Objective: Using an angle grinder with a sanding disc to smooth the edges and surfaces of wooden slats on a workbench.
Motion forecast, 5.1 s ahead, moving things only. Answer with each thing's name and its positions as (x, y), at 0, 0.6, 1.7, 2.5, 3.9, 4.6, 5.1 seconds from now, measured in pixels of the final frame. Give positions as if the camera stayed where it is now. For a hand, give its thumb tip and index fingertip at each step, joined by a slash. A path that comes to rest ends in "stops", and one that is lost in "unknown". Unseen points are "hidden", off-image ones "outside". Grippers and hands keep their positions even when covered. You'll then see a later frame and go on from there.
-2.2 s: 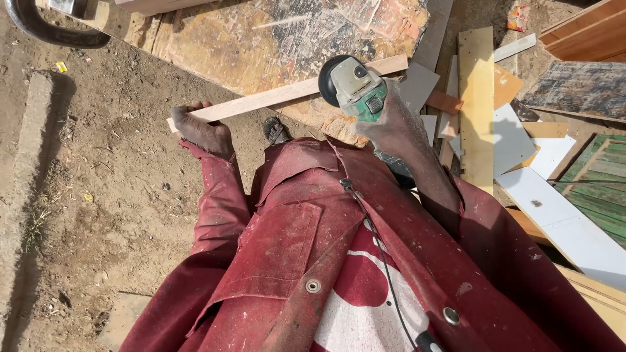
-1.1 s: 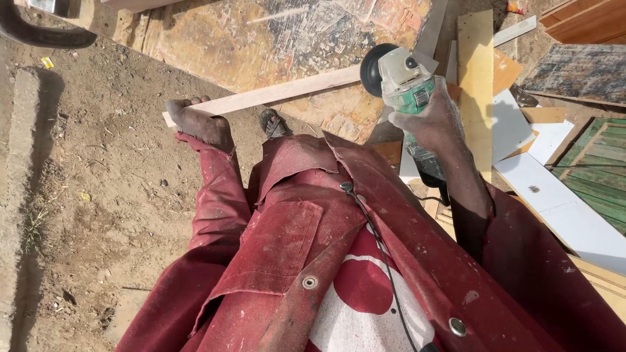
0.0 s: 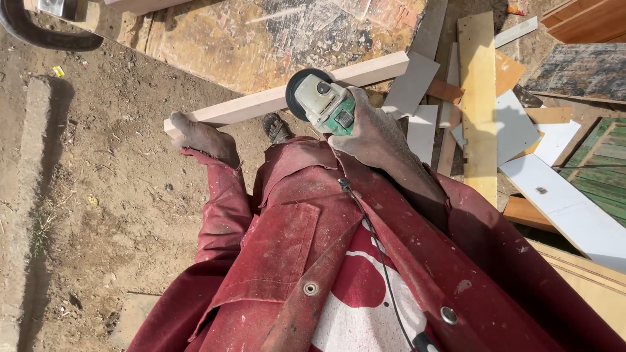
green angle grinder: (335, 113) (436, 97) (373, 102) (436, 98) (475, 134) (462, 145) (457, 141)
pale wooden slat: (284, 97) (285, 87) (281, 96) (282, 87) outside outside outside
left hand: (176, 106)/(179, 122) (173, 109)/(174, 113) (170, 108)/(157, 128) (179, 100)/(170, 121) outside outside outside
right hand: (335, 141)/(347, 96) (415, 115)/(443, 89) (365, 129)/(385, 87) (416, 117)/(445, 88) (453, 140)/(479, 124) (440, 148)/(467, 131) (423, 138)/(453, 131)

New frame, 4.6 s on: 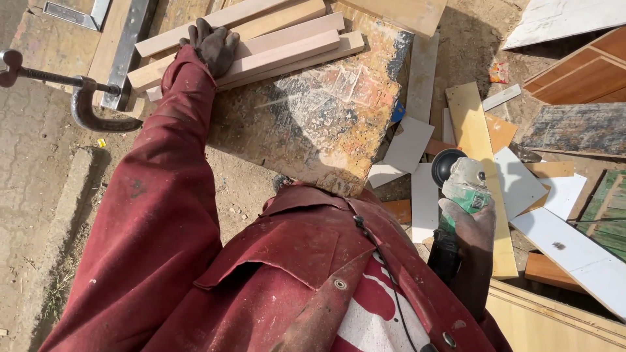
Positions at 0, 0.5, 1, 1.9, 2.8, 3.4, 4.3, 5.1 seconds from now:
green angle grinder: (464, 199) (458, 196) (469, 210) (403, 163) (431, 118) (420, 131) (429, 128) (346, 150)
pale wooden slat: (240, 36) (240, 36) (215, 26) (328, 135) (337, 131) (343, 132) (338, 138) (347, 129)
pale wooden slat: (223, 20) (210, 11) (264, 9) (264, 9) (264, 9) (264, 9) (264, 9) hidden
left hand: (235, 35)/(227, 43) (226, 38)/(208, 33) (224, 39)/(209, 18) (238, 150)/(241, 159) (240, 147)/(267, 162) (239, 142)/(254, 161) (235, 143)/(249, 162) (236, 144)/(261, 160)
right hand: (443, 203)/(467, 186) (425, 194)/(453, 188) (437, 207)/(467, 201) (377, 178)/(411, 146) (415, 134)/(438, 107) (410, 148)/(426, 125) (417, 145)/(437, 124) (346, 177)/(367, 129)

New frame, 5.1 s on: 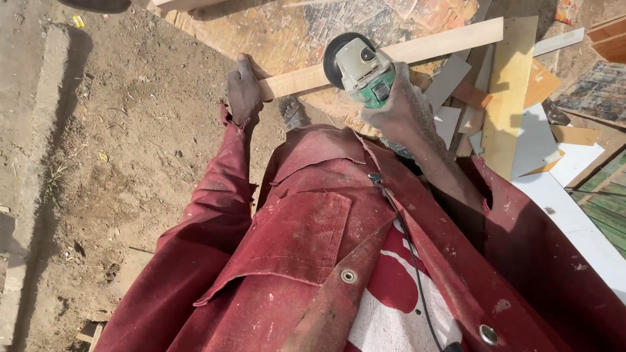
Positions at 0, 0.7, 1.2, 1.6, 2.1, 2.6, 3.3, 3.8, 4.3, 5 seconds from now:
green angle grinder: (373, 84) (369, 97) (465, 83) (369, 88) (528, 102) (384, 108) (527, 94) (356, 117) (531, 77) (371, 97)
pale wooden slat: (381, 58) (376, 59) (372, 62) (374, 58) (365, 62) (368, 69) (355, 76) (355, 70) (350, 71) (326, 80)
left hand: (240, 54)/(269, 80) (238, 54)/(263, 79) (234, 54)/(268, 79) (235, 54)/(251, 79) (257, 66)/(250, 75) (239, 73)/(257, 104) (224, 87)/(252, 103) (233, 94)/(243, 124) (228, 95)/(249, 121) (224, 119)/(233, 140)
right hand: (366, 118)/(404, 61) (356, 119)/(378, 80) (443, 103)/(471, 75) (359, 114)/(396, 62) (485, 109)/(538, 92) (384, 142)/(400, 89) (499, 108)/(524, 72) (354, 146)/(367, 96) (503, 101)/(540, 76) (377, 130)/(386, 80)

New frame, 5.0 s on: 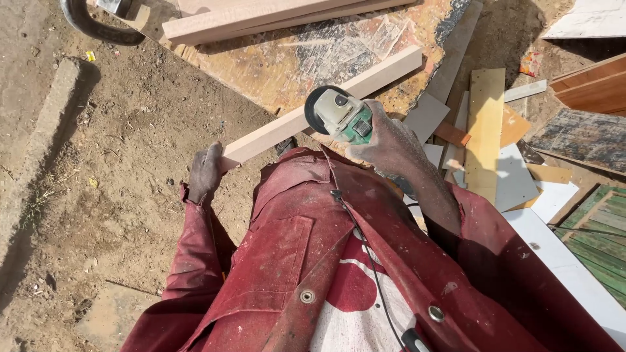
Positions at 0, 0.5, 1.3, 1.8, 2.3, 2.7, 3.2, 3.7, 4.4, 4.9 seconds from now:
green angle grinder: (352, 123) (468, 140) (461, 98) (484, 174) (479, 166) (423, 138) (348, 118) (362, 116) (406, 117) (389, 116)
pale wooden slat: (315, 111) (323, 94) (315, 107) (315, 100) (224, 20) (266, 98) (287, 113) (286, 112) (284, 112) (289, 110)
left hand: (219, 141)/(227, 162) (228, 124)/(231, 141) (225, 138)/(228, 159) (341, 104)/(322, 85) (181, 0)/outside (123, 130)/(137, 132) (166, 139)/(175, 141) (165, 130)/(174, 132) (163, 119)/(171, 123) (168, 112)/(176, 116)
right hand: (358, 151)/(365, 109) (442, 149)/(474, 126) (438, 113)/(467, 89) (462, 178)/(496, 156) (456, 168)/(493, 147) (402, 152)/(429, 119) (349, 144)/(369, 95) (370, 139)/(387, 105) (391, 140)/(412, 109) (379, 137)/(394, 110)

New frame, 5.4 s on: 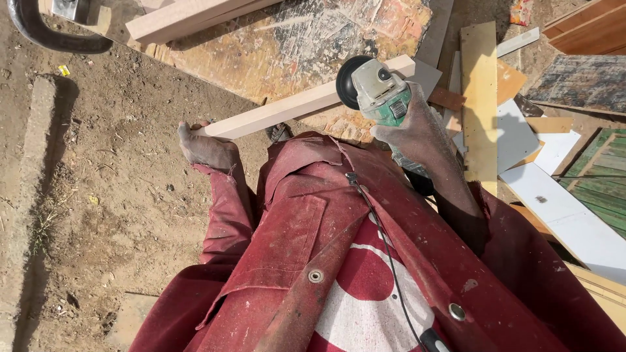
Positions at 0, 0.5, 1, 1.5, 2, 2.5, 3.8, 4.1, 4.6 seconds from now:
green angle grinder: (387, 104) (423, 99) (377, 105) (436, 92) (370, 106) (437, 92) (444, 86) (339, 108) (417, 75)
pale wooden slat: (301, 104) (307, 101) (303, 99) (301, 97) (310, 90) (303, 98) (295, 85) (306, 82) (308, 86)
left hand: (181, 122)/(191, 129) (193, 121)/(198, 128) (192, 119)/(202, 129) (191, 119)/(199, 124) (198, 119)/(192, 118) (183, 132)/(177, 131) (185, 111)/(184, 119) (197, 111)/(208, 123) (193, 111)/(210, 120)
right hand: (372, 128)/(409, 80) (413, 127)/(432, 93) (368, 130)/(383, 86) (421, 115)/(442, 83) (366, 135)/(380, 88) (418, 116)/(440, 80) (420, 106)/(448, 75) (342, 136)/(351, 90) (403, 99)/(426, 65)

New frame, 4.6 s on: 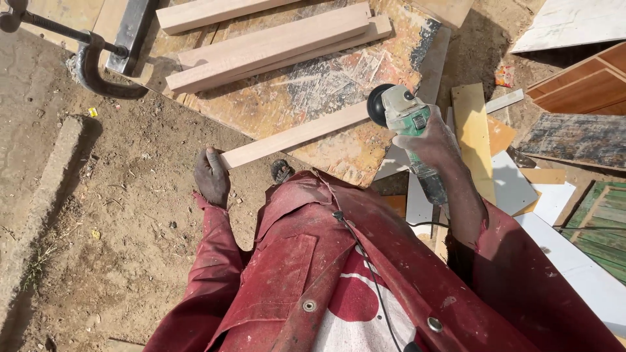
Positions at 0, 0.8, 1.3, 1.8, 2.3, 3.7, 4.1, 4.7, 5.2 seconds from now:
green angle grinder: (411, 121) (469, 191) (459, 196) (458, 189) (458, 186) (447, 107) (334, 118) (350, 113) (323, 124)
pale wooden slat: (270, 53) (270, 53) (257, 42) outside (162, 45) (162, 45) (162, 45) (162, 45) hidden
pale wooden slat: (313, 129) (282, 72) (244, 2) (244, 2) (244, 2) hidden hidden hidden hidden
pale wooden slat: (291, 59) (291, 59) (291, 59) (291, 59) (283, 47) (331, 108) (335, 105) (333, 103) (328, 107)
left hand: (207, 147)/(222, 156) (274, 91)/(273, 63) (267, 62)/(255, 34) (259, 42)/(243, 2) (270, 50)/(256, 49) (218, 120)/(226, 131) stops
right hand: (399, 142)/(419, 114) (437, 183)/(463, 175) (440, 198)/(445, 185) (446, 195)/(437, 190) (430, 180)/(446, 164) (429, 121)/(469, 92) (334, 144)/(348, 108) (345, 139)/(372, 94) (319, 145)/(335, 114)

